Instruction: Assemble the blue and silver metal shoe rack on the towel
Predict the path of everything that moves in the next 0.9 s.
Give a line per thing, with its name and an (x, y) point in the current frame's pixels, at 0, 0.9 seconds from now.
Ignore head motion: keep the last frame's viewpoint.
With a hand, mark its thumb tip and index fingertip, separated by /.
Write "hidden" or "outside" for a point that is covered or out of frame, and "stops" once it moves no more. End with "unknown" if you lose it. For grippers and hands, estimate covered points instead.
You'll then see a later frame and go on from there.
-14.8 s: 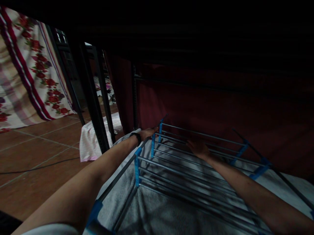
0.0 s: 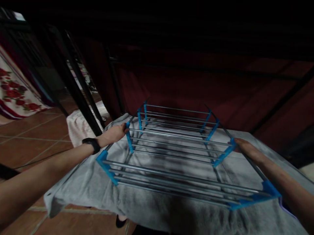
right hand: (233, 141)/(229, 141) (237, 148)/(237, 147)

